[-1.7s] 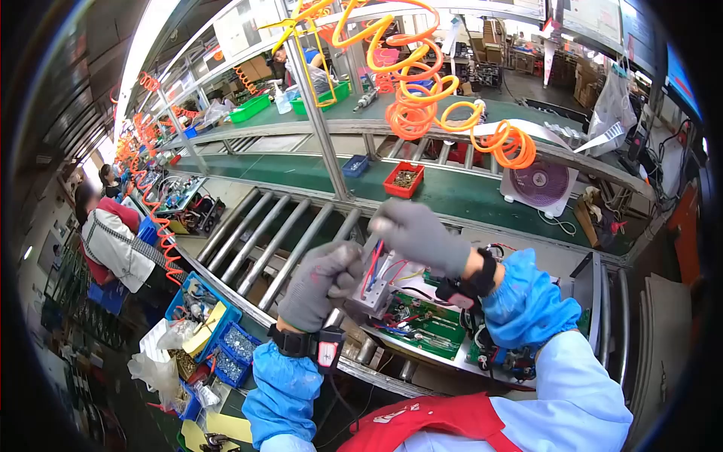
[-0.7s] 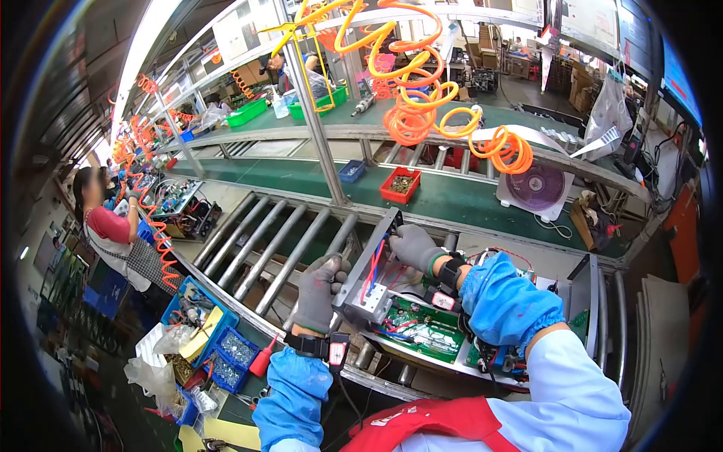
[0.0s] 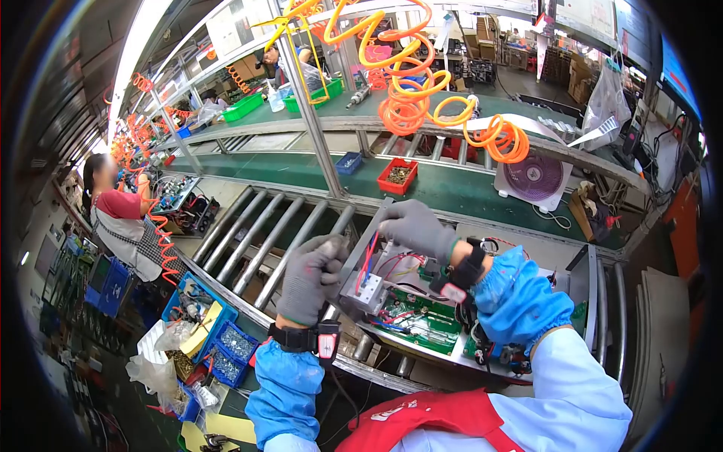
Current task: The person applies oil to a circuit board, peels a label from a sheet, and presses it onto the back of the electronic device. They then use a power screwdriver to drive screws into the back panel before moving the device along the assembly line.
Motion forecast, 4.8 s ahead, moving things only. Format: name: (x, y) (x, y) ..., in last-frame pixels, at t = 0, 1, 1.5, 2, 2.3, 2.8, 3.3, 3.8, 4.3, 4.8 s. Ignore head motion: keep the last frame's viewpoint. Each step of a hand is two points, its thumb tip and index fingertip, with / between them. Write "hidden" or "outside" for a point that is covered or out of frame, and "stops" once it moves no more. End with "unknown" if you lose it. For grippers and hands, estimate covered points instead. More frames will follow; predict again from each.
left hand: (336, 243)/(343, 243) (328, 266)/(337, 261) (239, 346)/(237, 347) (229, 363)/(227, 362) (217, 362)/(215, 360) (213, 346)/(222, 341) (352, 256)/(349, 248) (370, 251)/(363, 239) (331, 256)/(340, 252) (335, 253)/(345, 254)
right hand: (380, 229)/(383, 227) (383, 238)/(386, 243) (373, 234)/(371, 242) (376, 235)/(378, 243) (373, 234)/(376, 243) (374, 238)/(370, 241) (385, 236)/(379, 245) (387, 234)/(380, 243) (384, 235)/(388, 236) (383, 236)/(389, 238)

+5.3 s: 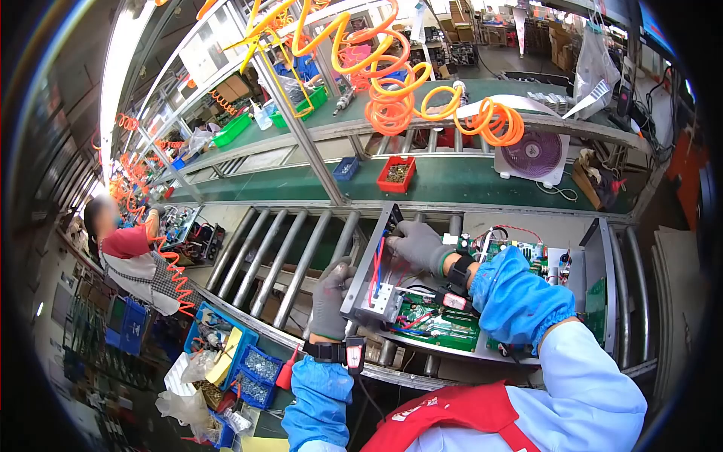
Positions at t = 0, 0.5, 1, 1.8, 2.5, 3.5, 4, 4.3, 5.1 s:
right hand: (391, 238)/(395, 240) (390, 239)/(397, 241) (391, 237)/(397, 239) (372, 249)/(376, 250) (396, 236)/(401, 232) (393, 232)/(398, 234) (393, 234)/(398, 233) (393, 231)/(397, 236) (394, 233)/(392, 228)

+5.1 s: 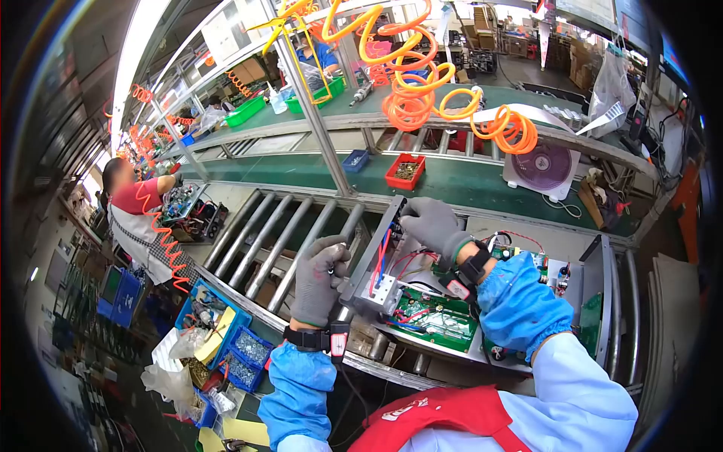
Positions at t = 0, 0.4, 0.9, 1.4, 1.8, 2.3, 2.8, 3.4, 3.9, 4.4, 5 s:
left hand: (338, 248)/(345, 241) (357, 250)/(367, 241) (342, 261)/(347, 260) (350, 266)/(358, 264) (350, 266)/(356, 262) (338, 297)/(343, 299) (252, 380)/(251, 382) (324, 279)/(329, 264) (344, 265)/(346, 253) (343, 265)/(358, 250) (339, 272)/(348, 265)
right hand: (402, 227)/(400, 221) (374, 251)/(372, 257) (406, 224)/(408, 220) (402, 223)/(405, 214) (402, 218)/(407, 223) (400, 218)/(401, 217) (402, 220)/(402, 221) (365, 261)/(363, 261) (358, 257)/(357, 268) (368, 243)/(360, 247) (404, 224)/(407, 217)

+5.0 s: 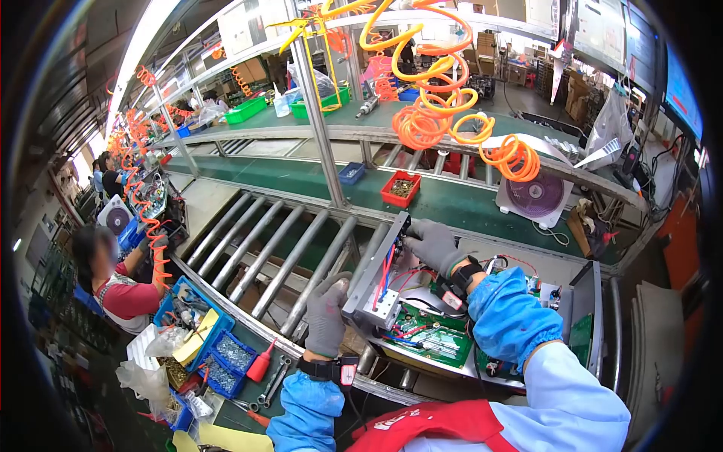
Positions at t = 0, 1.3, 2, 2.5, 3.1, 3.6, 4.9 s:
silver pneumatic screwdriver: (479, 122) hidden hidden hidden (480, 148) (430, 262) (469, 239)
orange coiled air hose: (471, 129) (471, 129) (471, 129) (471, 129) (519, 106) (498, 146) (516, 145)
left hand: (343, 283)/(351, 277) (248, 380)/(250, 384) (271, 319)/(281, 312) (369, 288)/(363, 271) (369, 287)/(364, 272) (404, 246)/(429, 265) (408, 244)/(388, 243)
right hand: (407, 240)/(410, 234) (406, 231)/(405, 238) (411, 251)/(405, 243) (462, 157)/(462, 152) (490, 165)/(496, 166) (484, 307)/(462, 241) (476, 270)/(459, 228)

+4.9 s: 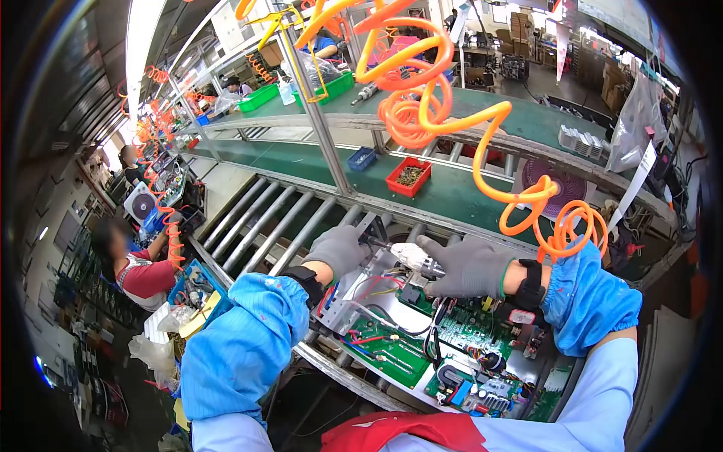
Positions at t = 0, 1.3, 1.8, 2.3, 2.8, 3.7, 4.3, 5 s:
silver pneumatic screwdriver: (416, 259) (408, 262) (406, 262) (405, 261) (405, 269) (469, 133) hidden hidden
orange coiled air hose: (488, 141) (478, 139) (479, 140) (476, 137) (474, 139) (526, 93) (435, 115) (435, 115)
red squeeze bottle with nozzle: (251, 345) (251, 345) (251, 345) (251, 345) (251, 345) (251, 345) (251, 345) (231, 327)
left hand: (369, 250)/(351, 247) (365, 255)/(349, 245) (364, 254)/(346, 244) (366, 255)/(351, 245) (356, 260)/(345, 247) (320, 313)/(313, 282) (272, 350)/(264, 344) (229, 335)/(240, 331)
right hand: (432, 292)/(426, 237) (437, 294)/(421, 242) (433, 297)/(423, 244) (434, 296)/(419, 245) (436, 300)/(418, 253) (495, 159)/(502, 138) (459, 165)/(450, 157) (402, 290)/(411, 272)

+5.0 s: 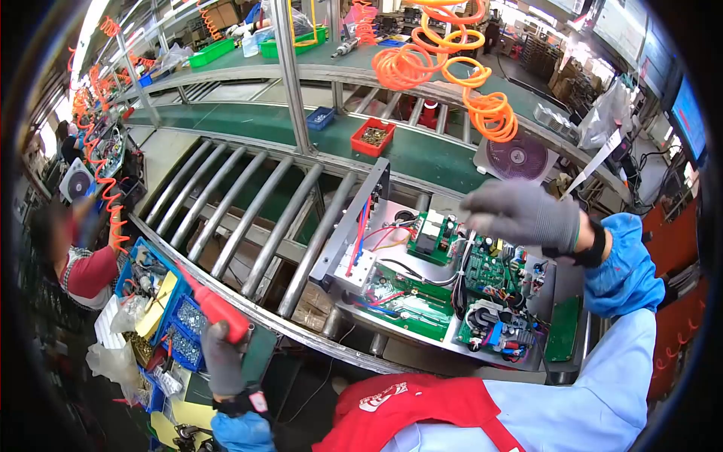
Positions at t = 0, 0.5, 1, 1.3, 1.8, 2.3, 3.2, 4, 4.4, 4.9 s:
open metal electronic device with circuit boards: (446, 282) (446, 282) (446, 282) (446, 282) (446, 282) (446, 282) (446, 282) (446, 282) (446, 282) (431, 274)
red squeeze bottle with nozzle: (220, 313) (446, 252) (434, 227) (432, 232) (433, 237) (431, 239) (430, 248) (215, 335) (222, 336) (222, 336)
left hand: (224, 324)/(232, 316) (443, 251)/(456, 251) (430, 226)/(442, 227) (428, 231)/(441, 230) (428, 235)/(442, 232) (428, 240)/(443, 238) (426, 249)/(443, 247) (229, 344)/(214, 340) (250, 296)/(244, 288) (392, 228)/(355, 227)
right hand: (477, 226)/(470, 210) (451, 236)/(460, 260) (436, 216)/(444, 236) (434, 219)/(440, 233) (433, 225)/(440, 238) (432, 230)/(437, 233) (429, 244)/(430, 240) (419, 188)/(422, 200) (392, 156)/(398, 164) (377, 159)/(374, 175)

